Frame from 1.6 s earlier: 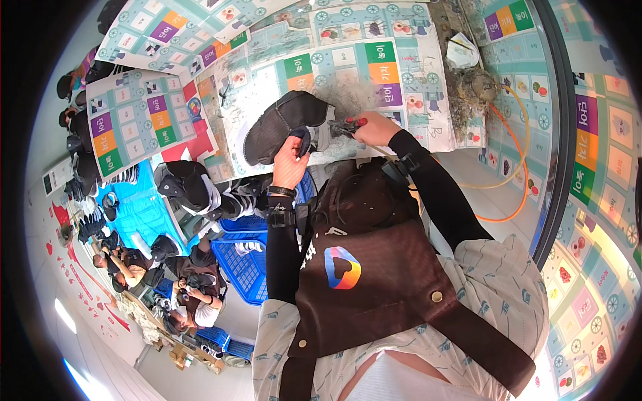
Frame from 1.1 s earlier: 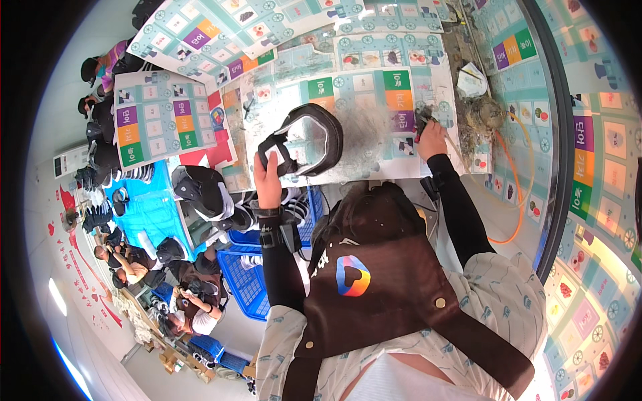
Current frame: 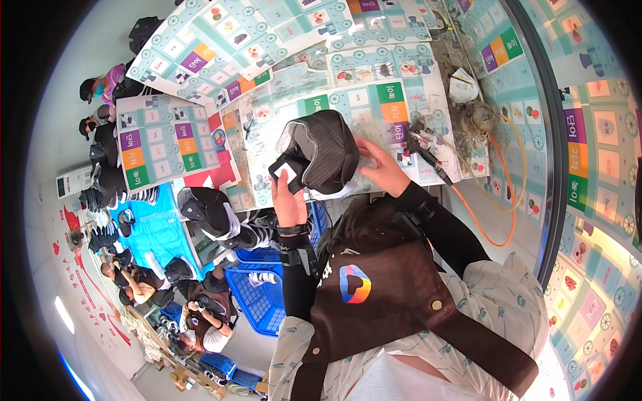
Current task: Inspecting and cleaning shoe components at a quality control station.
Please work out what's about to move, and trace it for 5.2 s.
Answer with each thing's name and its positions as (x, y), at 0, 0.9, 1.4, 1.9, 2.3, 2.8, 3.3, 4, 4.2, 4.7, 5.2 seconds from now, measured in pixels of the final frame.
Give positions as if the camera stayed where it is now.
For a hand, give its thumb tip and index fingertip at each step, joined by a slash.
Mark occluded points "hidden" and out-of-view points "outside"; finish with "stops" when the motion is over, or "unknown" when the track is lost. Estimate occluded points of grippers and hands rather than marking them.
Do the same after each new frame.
black shoe upper with white trim: (319, 152) (321, 148) (324, 144) (324, 144) (321, 141) (322, 140) (322, 137) (328, 144) (329, 144) (327, 148) (324, 151)
red and black spray gun with air hose: (422, 151) (422, 133) (395, 150) (397, 154) (406, 146) (407, 159) (409, 153) (404, 159) (407, 151) (408, 147) (408, 156)
left hand: (283, 171)/(281, 162) (294, 145)/(294, 144) (301, 141)/(302, 140) (301, 142)/(301, 140) (294, 140)/(295, 133) (289, 137)/(292, 130) (287, 138)/(290, 129) (302, 138)/(300, 135) (304, 139)/(302, 136) (302, 142)/(300, 141) (297, 144)/(295, 140)
right hand: (354, 166)/(352, 136) (422, 138)/(427, 131) (389, 160)/(387, 153) (400, 166)/(395, 154) (410, 156)/(407, 146) (407, 168)/(404, 159) (412, 164)/(409, 156) (408, 166)/(399, 155) (408, 160)/(400, 148) (411, 159)/(404, 145) (414, 165)/(406, 152)

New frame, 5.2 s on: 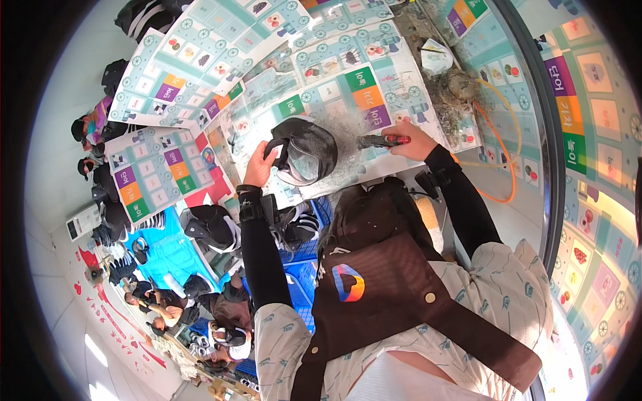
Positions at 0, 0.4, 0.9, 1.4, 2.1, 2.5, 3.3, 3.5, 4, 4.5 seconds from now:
black shoe upper with white trim: (304, 150) (294, 153) (288, 229) (129, 303) (144, 235) stops
black shoe upper with white trim: (213, 227) (213, 227) (213, 227) (213, 227) (201, 224) (183, 243) (302, 195) (305, 196) (301, 189) (302, 185)
red and black spray gun with air hose: (384, 140) (375, 150) (404, 114) hidden hidden hidden (405, 132) stops
left hand: (276, 149)/(275, 145) (262, 153)/(260, 154) (280, 247)/(275, 244) (128, 315)/(121, 321) (189, 238)/(188, 233) (181, 278)/(175, 276) (270, 198)/(265, 189) (273, 205)/(269, 194) (270, 205)/(268, 202) (258, 187)/(263, 188)
right hand: (394, 148)/(383, 136) (387, 160)/(379, 155) (405, 120)/(402, 105) (363, 119)/(359, 112) (347, 158)/(341, 149) (262, 200)/(256, 191) (290, 184)/(288, 172) (301, 184)/(294, 175) (300, 178)/(299, 174) (292, 161)/(295, 163)

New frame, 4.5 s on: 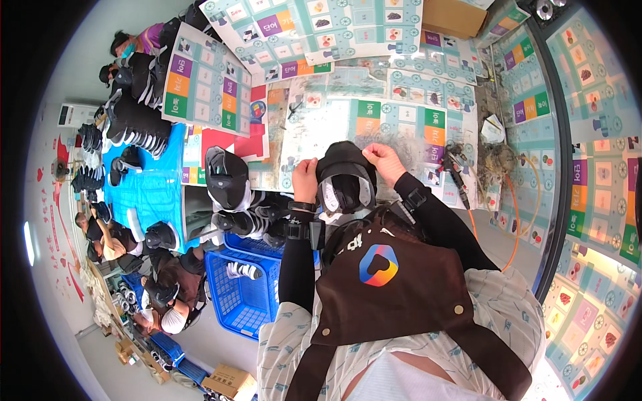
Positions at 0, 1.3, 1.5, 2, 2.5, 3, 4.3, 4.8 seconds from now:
black shoe upper with white trim: (346, 178) (357, 158) (367, 157) (369, 158) (369, 159) (368, 158) (370, 137) (368, 145)
red and black spray gun with air hose: (453, 170) (452, 155) (455, 158) (428, 171) (428, 169) (415, 175) (430, 161) (424, 163)
left hand: (315, 157)/(316, 162) (327, 149)/(330, 150) (343, 145)/(345, 148) (349, 145)/(343, 149) (347, 146)/(346, 149) (350, 146)/(345, 149) (349, 129)/(347, 123) (354, 133)/(347, 135)
right hand: (363, 150)/(363, 153) (435, 166)/(441, 159) (450, 166)/(457, 157) (424, 183)/(421, 177) (426, 179)/(421, 173) (415, 180)/(411, 174) (429, 169)/(424, 162) (420, 173)/(415, 164)

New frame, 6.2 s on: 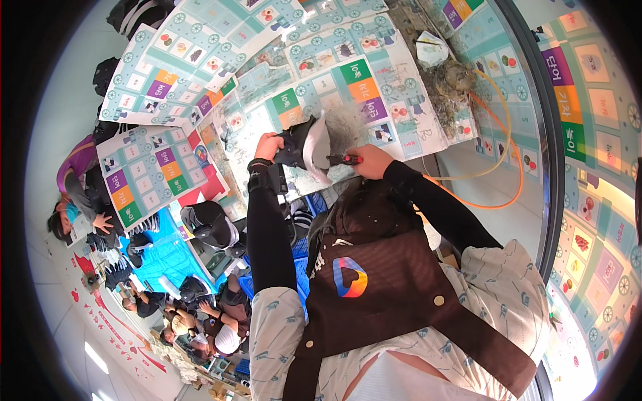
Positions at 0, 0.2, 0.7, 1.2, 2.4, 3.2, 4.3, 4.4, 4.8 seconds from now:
black shoe upper with white trim: (306, 146) (304, 152) (302, 145) (304, 149) (306, 152) (301, 150) (280, 142) stops
red and black spray gun with air hose: (345, 159) (347, 154) (348, 143) (340, 146) (349, 154) (371, 125) (357, 143) (354, 149) (343, 151)
left hand: (279, 139)/(280, 133) (277, 139)/(276, 141) (272, 123)/(276, 132) (274, 134)/(275, 143) (275, 136)/(276, 143) (293, 134)/(290, 133) (310, 121)/(303, 118) stops
right hand: (355, 162)/(349, 155) (356, 161)/(348, 153) (360, 150)/(354, 141) (347, 146)/(341, 141) (355, 156)/(351, 150) (376, 137)/(372, 128) (364, 150)/(357, 141) (358, 154)/(352, 146) (350, 154)/(348, 149)

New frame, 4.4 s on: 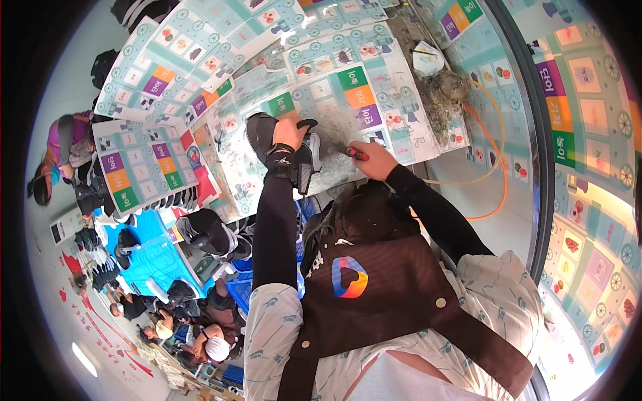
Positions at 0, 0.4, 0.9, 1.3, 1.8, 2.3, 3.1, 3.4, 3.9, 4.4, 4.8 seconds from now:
black shoe upper with white trim: (280, 142) (278, 143) (276, 144) (279, 105) (289, 113) (291, 132) (296, 144) (297, 143) (295, 142) (300, 147) (298, 149)
red and black spray gun with air hose: (352, 152) (341, 154) (338, 164) (345, 137) (353, 134) (351, 144) (352, 152) (353, 152) (355, 150) (394, 134) (394, 134)
left hand: (308, 124)/(304, 119) (307, 125)/(304, 120) (305, 126)/(300, 125) (297, 113)/(296, 103) (322, 112)/(317, 106) (308, 144)/(305, 135) (315, 164)/(309, 156) (315, 163)/(309, 155) (316, 159)/(308, 153) (266, 169)/(261, 159) (260, 173)/(255, 160)
right hand: (356, 158)/(350, 150) (348, 157)/(346, 152) (351, 165)/(346, 160) (351, 145)/(348, 137) (360, 139)/(359, 135) (360, 146)/(357, 141) (360, 160)/(363, 158) (366, 166)/(371, 164) (366, 162)/(367, 161) (337, 133)/(341, 124) (338, 114)/(334, 130)

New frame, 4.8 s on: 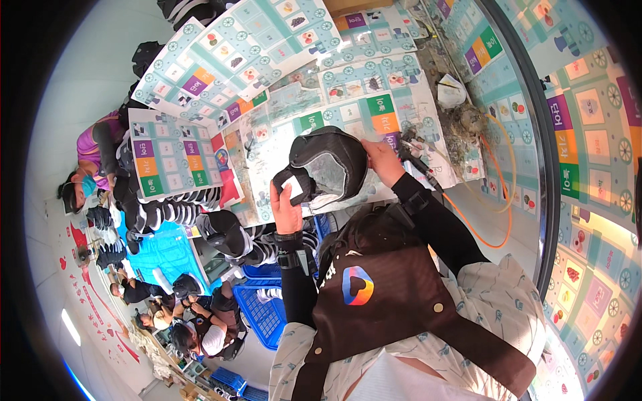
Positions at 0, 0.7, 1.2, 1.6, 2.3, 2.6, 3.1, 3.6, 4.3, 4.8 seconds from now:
black shoe upper with white trim: (324, 165) (316, 159) (316, 165) (321, 157) (320, 155) (322, 152) (326, 148) (322, 149) (330, 153) (315, 157)
red and black spray gun with air hose: (413, 160) (413, 160) (407, 147) (406, 144) (387, 167) (391, 166) (401, 164) (405, 165) (407, 156) (393, 171)
left hand: (287, 183)/(283, 170) (281, 175)/(279, 163) (284, 166)/(286, 165) (298, 155)/(297, 155) (301, 156)/(299, 154) (301, 157)/(299, 153) (299, 158)/(299, 148) (295, 149)/(293, 143) (304, 149)/(303, 143) (288, 161)/(285, 153)
right hand: (364, 137)/(358, 153) (348, 168)/(351, 144) (412, 156)/(416, 143) (404, 158)/(399, 148) (391, 169)/(387, 158) (398, 171)/(394, 162) (406, 166)/(401, 156) (410, 169)/(404, 161) (413, 165)/(405, 155) (403, 175)/(396, 168)

